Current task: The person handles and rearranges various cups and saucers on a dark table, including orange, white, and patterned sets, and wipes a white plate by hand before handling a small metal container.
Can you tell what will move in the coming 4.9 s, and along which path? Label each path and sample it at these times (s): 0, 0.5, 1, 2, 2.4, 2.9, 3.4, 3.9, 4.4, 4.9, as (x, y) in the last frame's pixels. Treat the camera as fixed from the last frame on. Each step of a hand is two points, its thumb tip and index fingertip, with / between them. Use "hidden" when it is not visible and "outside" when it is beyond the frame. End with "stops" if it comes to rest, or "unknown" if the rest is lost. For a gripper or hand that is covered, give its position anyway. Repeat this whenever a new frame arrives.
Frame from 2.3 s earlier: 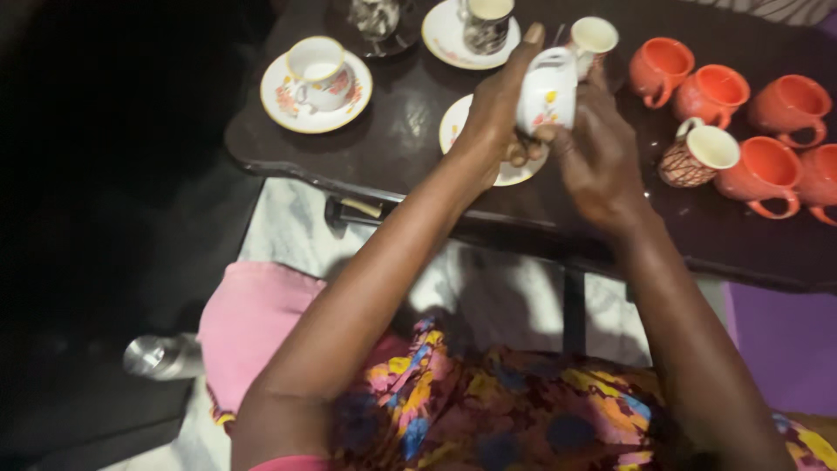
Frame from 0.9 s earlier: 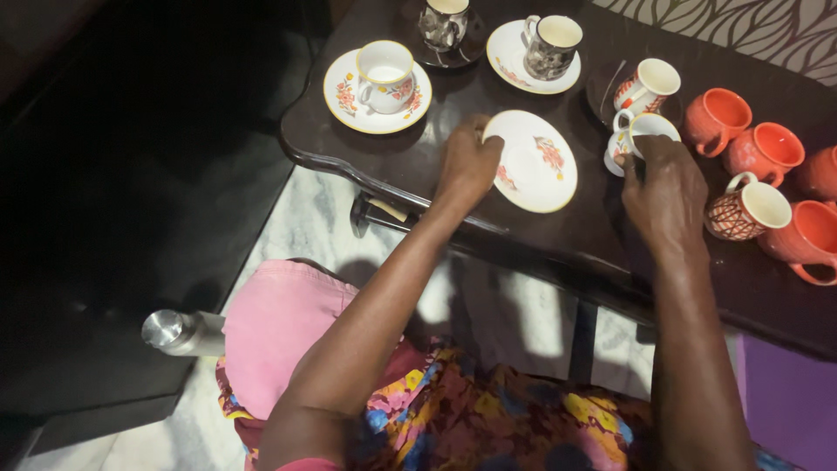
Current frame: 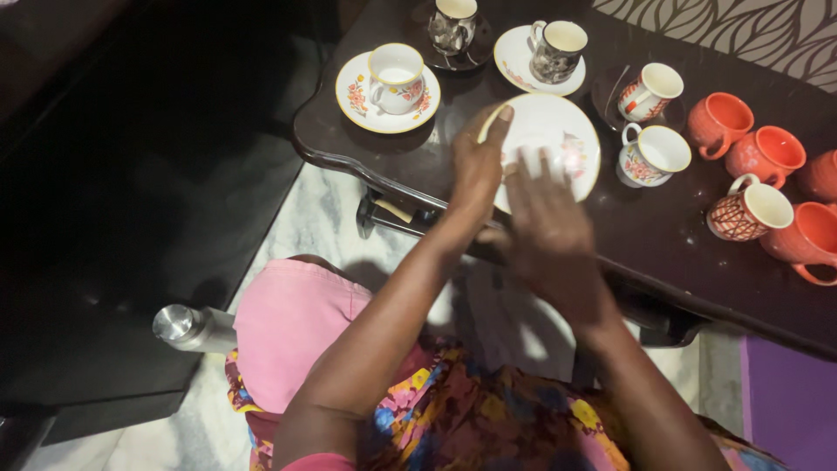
white floral saucer: (543, 152) (550, 169) (543, 128) (580, 174) (574, 176) (570, 146) (578, 169) (549, 135) (588, 179) (553, 149)
left hand: (504, 113)/(511, 110) (539, 119)/(538, 119) (509, 86)/(508, 77) (575, 146)/(576, 133) (566, 162)/(562, 148) (544, 112)/(545, 111) (545, 118)/(556, 139) (499, 95)/(517, 106) (559, 142)/(565, 120) (525, 80)/(527, 108)
right hand: (484, 234)/(505, 173) (477, 242)/(500, 174) (486, 228)/(530, 169) (598, 172)/(622, 145) (596, 180)/(622, 140) (574, 178)/(643, 128) (505, 227)/(526, 167) (495, 229)/(535, 175) (505, 226)/(538, 169) (561, 211)/(566, 161)

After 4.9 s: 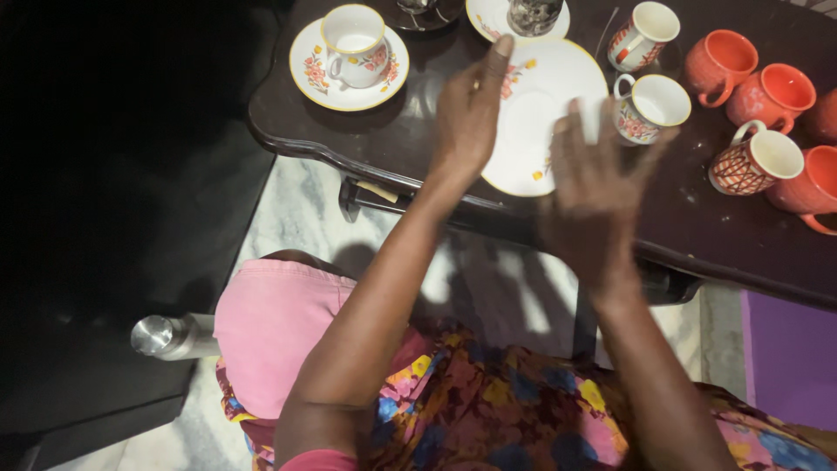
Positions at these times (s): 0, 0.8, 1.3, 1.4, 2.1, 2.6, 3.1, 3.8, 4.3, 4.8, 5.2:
white floral saucer: (543, 115) (586, 142) (595, 122) (589, 108) (589, 151) (603, 131) (611, 166) (578, 128) (575, 144) (555, 110) (571, 119)
left hand: (505, 40)/(512, 72) (585, 131)/(593, 116) (572, 95)/(593, 95) (546, 83)/(568, 75) (573, 152)/(584, 135) (582, 115)/(600, 103) (624, 125)/(635, 133) (547, 91)/(578, 94) (577, 98)/(607, 108) (533, 61)/(561, 51) (538, 62)/(582, 74)
right hand: (554, 183)/(556, 129) (579, 158)/(619, 108) (562, 159)/(600, 106) (530, 176)/(543, 132) (645, 149)/(653, 104) (561, 166)/(603, 107) (651, 137)/(672, 88) (554, 179)/(559, 148) (500, 199)/(561, 126) (528, 187)/(565, 112) (539, 176)/(572, 103)

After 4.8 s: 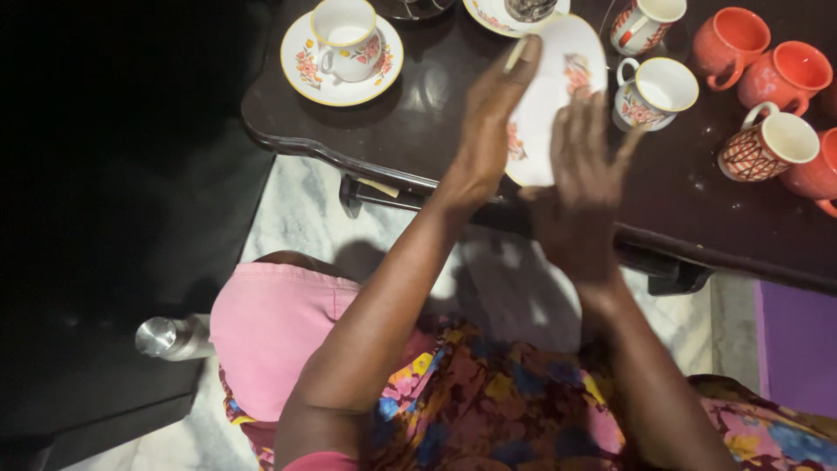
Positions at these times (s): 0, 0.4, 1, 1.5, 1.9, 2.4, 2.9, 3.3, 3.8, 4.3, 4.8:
white floral saucer: (552, 102) (569, 111) (552, 106) (578, 83) (570, 107) (574, 137) (550, 85) (571, 86) (586, 93) (596, 127) (548, 92)
left hand: (528, 50)/(558, 39) (533, 52)/(580, 63) (527, 77)/(567, 66) (589, 99)/(571, 60) (515, 49)/(592, 56) (549, 85)/(587, 83) (479, 49)/(532, 27) (534, 74)/(567, 58) (552, 87)/(583, 76) (551, 97)/(577, 72) (484, 39)/(561, 37)
right hand: (524, 184)/(563, 103) (536, 172)/(570, 94) (566, 172)/(549, 131) (567, 165)/(566, 134) (559, 170)/(580, 95) (527, 182)/(558, 105) (562, 174)/(554, 162) (554, 161)/(554, 165) (583, 150)/(573, 153) (522, 201)/(550, 109) (536, 177)/(535, 141)

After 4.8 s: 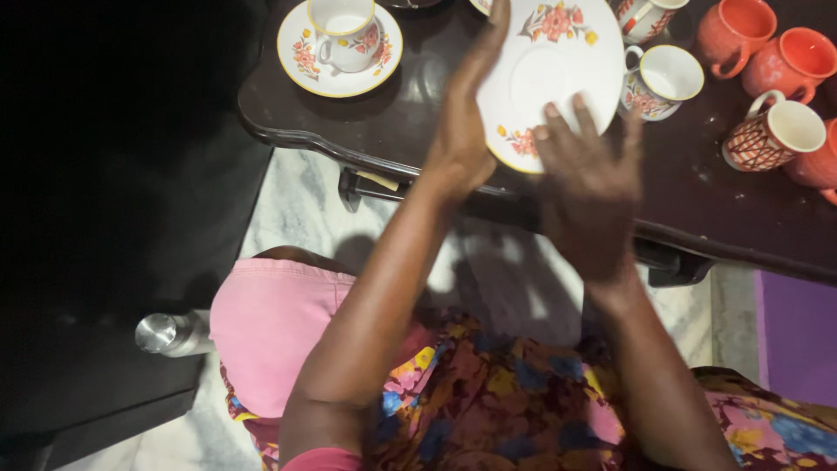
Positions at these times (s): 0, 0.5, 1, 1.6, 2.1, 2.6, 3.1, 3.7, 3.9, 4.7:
white floral saucer: (549, 79) (556, 91) (551, 101) (579, 138) (540, 81) (509, 75) (517, 112) (522, 106) (525, 100) (542, 96)
left hand: (483, 23)/(563, 21) (507, 75)/(558, 66) (485, 53)/(565, 49) (556, 92)/(586, 58) (484, 44)/(552, 36) (451, 37)/(503, 17) (476, 22)/(489, 16) (488, 52)/(495, 33) (497, 55)/(502, 33) (519, 84)/(501, 48)
right hand: (537, 167)/(536, 129) (551, 172)/(545, 143) (520, 213)/(523, 121) (505, 201)/(547, 112) (485, 222)/(517, 136) (525, 173)/(524, 130) (565, 175)/(540, 143) (556, 159)/(543, 133) (555, 159)/(544, 123) (680, 132)/(674, 101)

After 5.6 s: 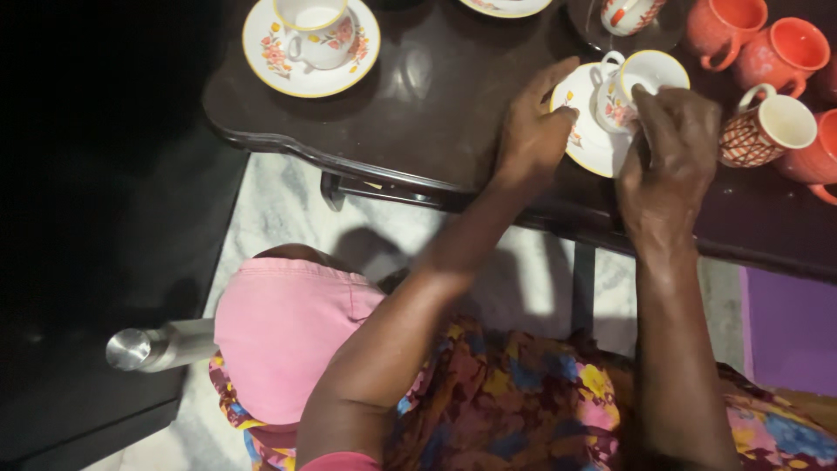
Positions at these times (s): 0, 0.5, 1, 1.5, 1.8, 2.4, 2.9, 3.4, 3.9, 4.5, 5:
white floral teacup: (638, 92) (681, 82) (679, 100) stops
white floral saucer: (604, 119) (651, 114) (652, 127) stops
white floral saucer: (505, 4) (505, 4) (505, 4) outside (491, 6) (498, 74) (496, 78) (499, 65) stops
black-and-white patterned cup: outside outside outside outside outside (505, 58) (495, 42) (560, 76) (588, 109) (587, 130) (589, 116)
left hand: (574, 113)/(573, 63) (622, 124)/(634, 55) (501, 55)/(489, 15) (446, 54)/(434, 20) (459, 56)/(449, 28) (471, 59)/(458, 30) (475, 58)/(464, 26) (566, 92)/(541, 23) (603, 98)/(583, 71) (611, 101)/(585, 76) (590, 67)/(591, 82)
right hand: (647, 134)/(636, 100) (668, 137)/(680, 87) (627, 138)/(627, 90) (509, 64)/(486, 24) (513, 91)/(494, 60) (536, 114)/(530, 69) (522, 66)/(527, 41) (594, 105)/(622, 87) (594, 141)/(595, 136) (621, 156)/(598, 148) (601, 162)/(600, 121)

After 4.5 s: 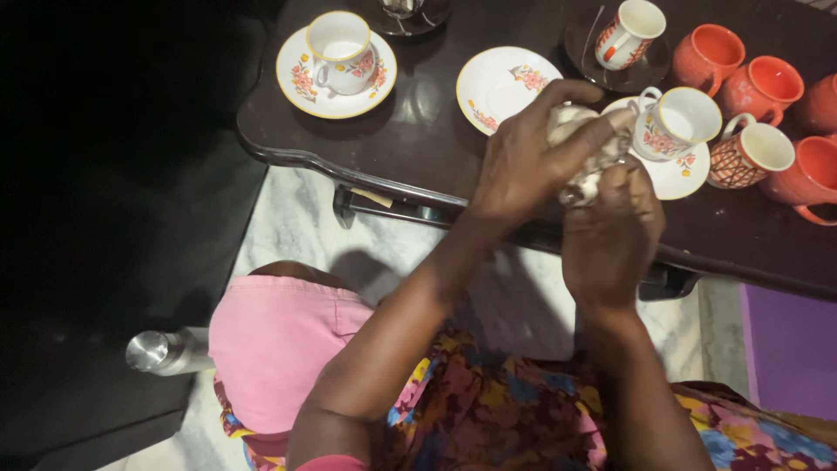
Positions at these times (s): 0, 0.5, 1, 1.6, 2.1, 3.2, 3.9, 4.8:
black-and-white patterned cup: (586, 152) (587, 140) (598, 163) (621, 163) (630, 164) (608, 158) (612, 159) (614, 150)
left hand: (608, 127)/(585, 106) (588, 98)/(591, 112) (593, 122)/(615, 122) (628, 143)/(628, 143) (610, 115)/(628, 136) (570, 123)/(602, 124) (578, 109)/(621, 136) (607, 130)/(588, 117)
right hand: (620, 177)/(598, 170) (600, 181)/(599, 145) (618, 168)/(629, 140) (662, 154)/(656, 132) (635, 172)/(646, 161) (594, 184)/(610, 154) (600, 177)/(612, 152) (609, 189)/(622, 135)

